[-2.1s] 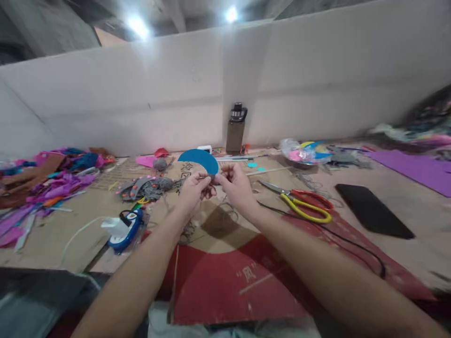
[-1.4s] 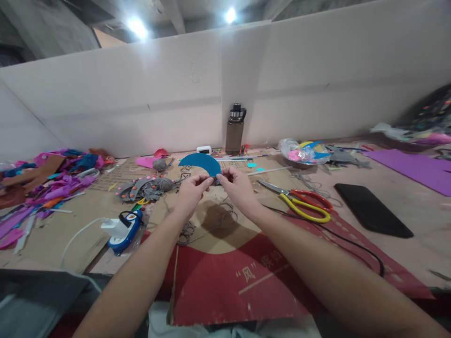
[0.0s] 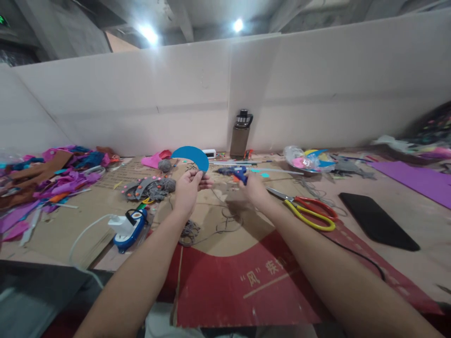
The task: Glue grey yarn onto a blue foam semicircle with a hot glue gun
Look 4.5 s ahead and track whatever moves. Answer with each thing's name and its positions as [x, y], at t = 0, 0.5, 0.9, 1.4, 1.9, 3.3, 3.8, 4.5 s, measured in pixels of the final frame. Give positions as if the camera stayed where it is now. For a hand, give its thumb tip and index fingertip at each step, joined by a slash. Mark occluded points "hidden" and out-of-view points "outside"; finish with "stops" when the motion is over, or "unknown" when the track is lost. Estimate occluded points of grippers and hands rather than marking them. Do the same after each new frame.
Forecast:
blue foam semicircle: [192, 153] [191, 154] [189, 155] [189, 154] [189, 153] [188, 153] [198, 154] [202, 154]
blue hot glue gun: [237, 173] [242, 159] [231, 164] [228, 169] [228, 169] [234, 179] [245, 184] hidden
left hand: [204, 171]/[203, 173] [202, 171]/[200, 174] [201, 170]/[200, 174] [201, 170]/[200, 174] [202, 170]/[201, 174] [202, 170]/[201, 172] [207, 173]/[207, 173] [212, 174]/[211, 177]
right hand: [240, 181]/[241, 178] [234, 174]/[239, 168] [230, 179]/[229, 168] [228, 182]/[224, 168] [227, 182]/[225, 172] [238, 185]/[240, 184] [214, 180]/[217, 177] [222, 173]/[223, 177]

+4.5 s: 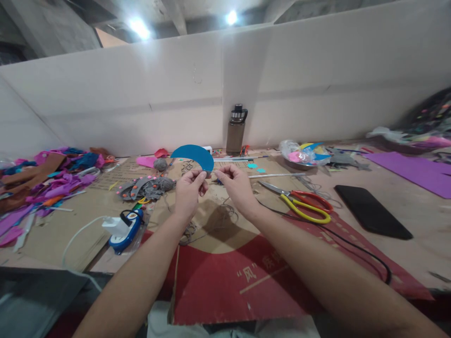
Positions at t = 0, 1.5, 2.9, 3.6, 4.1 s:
blue foam semicircle: [195, 152] [222, 164] [225, 169] [202, 149] [202, 155]
blue hot glue gun: hidden hidden hidden [230, 182] [249, 153]
left hand: [206, 172]/[206, 175] [210, 174]/[208, 175] [213, 176]/[209, 175] [193, 166]/[192, 167] [195, 170]/[193, 171]
right hand: [216, 170]/[218, 174] [217, 174]/[219, 177] [215, 181]/[215, 182] [235, 190]/[237, 189] [244, 166]/[246, 162]

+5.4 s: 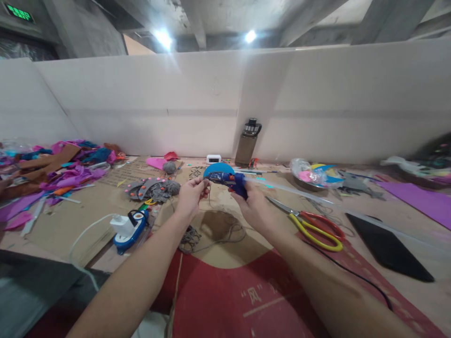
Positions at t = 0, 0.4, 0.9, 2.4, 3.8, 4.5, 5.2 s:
blue foam semicircle: [217, 168] [217, 167] [214, 166] [230, 170] [243, 189] [219, 173] [219, 168]
blue hot glue gun: [234, 181] [234, 181] [236, 181] [228, 189] stops
grey yarn strand: [216, 216] [216, 216] [218, 214] [231, 219] [236, 222] [233, 222] [232, 221]
left hand: [211, 180]/[209, 184] [210, 179]/[208, 183] [208, 177]/[206, 181] [219, 182]/[217, 182] [226, 190]/[226, 199] [232, 192]/[230, 195] [229, 191]/[226, 191]
right hand: [233, 192]/[231, 186] [234, 192]/[232, 185] [235, 190]/[233, 184] [227, 182]/[228, 183] [231, 186]/[227, 184] stops

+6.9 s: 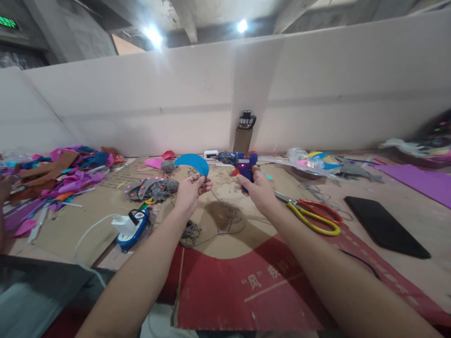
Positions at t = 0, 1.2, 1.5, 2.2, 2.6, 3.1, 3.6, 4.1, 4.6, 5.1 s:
blue foam semicircle: [194, 161] [191, 157] [190, 157] [195, 158] [200, 157] [205, 159] [210, 159] [223, 164] [233, 168] [230, 166]
blue hot glue gun: [241, 162] [232, 171] [232, 172] [238, 185] hidden hidden hidden hidden hidden hidden
left hand: [206, 177]/[205, 177] [203, 175]/[202, 176] [202, 175]/[202, 176] [209, 175]/[208, 176] [212, 176]/[210, 177] [218, 179]/[215, 179] [220, 180]/[218, 184] [222, 182]/[221, 184] [220, 181]/[222, 183] [217, 179]/[214, 181]
right hand: [237, 175]/[239, 170] [231, 183]/[229, 173] [231, 182]/[230, 171] [239, 184]/[242, 181] [217, 181]/[218, 181] [224, 176]/[225, 179] [223, 178]/[227, 182] [221, 179]/[226, 184] [223, 180]/[224, 183] [223, 184]/[222, 186]

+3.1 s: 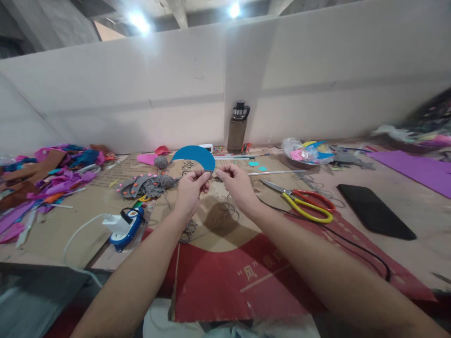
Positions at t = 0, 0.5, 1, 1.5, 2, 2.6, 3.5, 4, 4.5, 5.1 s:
blue foam semicircle: [197, 153] [201, 153] [216, 158] [226, 161] [223, 160] [206, 151] [210, 154] [208, 156] [209, 159] [208, 161]
blue hot glue gun: hidden hidden hidden hidden hidden [224, 177] [224, 177] [231, 178] [232, 174] [233, 168]
grey yarn strand: [227, 207] [227, 207] [226, 208] [225, 209] [224, 209] [222, 204] [217, 209] [214, 209] [212, 210] [210, 207]
left hand: [211, 173]/[208, 174] [213, 174]/[211, 179] [215, 177]/[214, 178] [213, 176]/[215, 177] [210, 174]/[207, 175] [195, 168]/[195, 168] [197, 168]/[198, 169] [197, 169]/[196, 171] [198, 171]/[198, 173] [203, 172]/[204, 176]
right hand: [217, 170]/[219, 173] [216, 172]/[220, 176] [214, 174]/[220, 178] [217, 174]/[217, 177] [216, 178]/[216, 180] [226, 181]/[226, 186] unknown

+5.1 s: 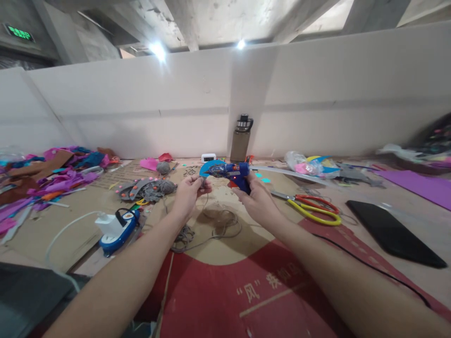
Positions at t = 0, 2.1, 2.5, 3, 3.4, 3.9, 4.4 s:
blue foam semicircle: [211, 165] [209, 160] [211, 162] [210, 158] [216, 161] [227, 166] [234, 166]
blue hot glue gun: [235, 173] [237, 173] [236, 173] [236, 179] [235, 192] [230, 192] [225, 191]
grey yarn strand: [210, 214] [210, 219] [210, 220] [210, 217] [213, 218] [225, 216] [227, 215]
left hand: [205, 176]/[205, 180] [200, 174]/[200, 176] [203, 175]/[203, 176] [199, 173]/[199, 175] [204, 175]/[205, 175] [212, 179]/[213, 178] [218, 181]/[216, 182]
right hand: [236, 187]/[233, 173] [236, 186]/[235, 177] [236, 187]/[234, 175] [236, 192]/[236, 187] [237, 191]/[241, 190] [217, 183]/[221, 180] [225, 178]/[225, 181]

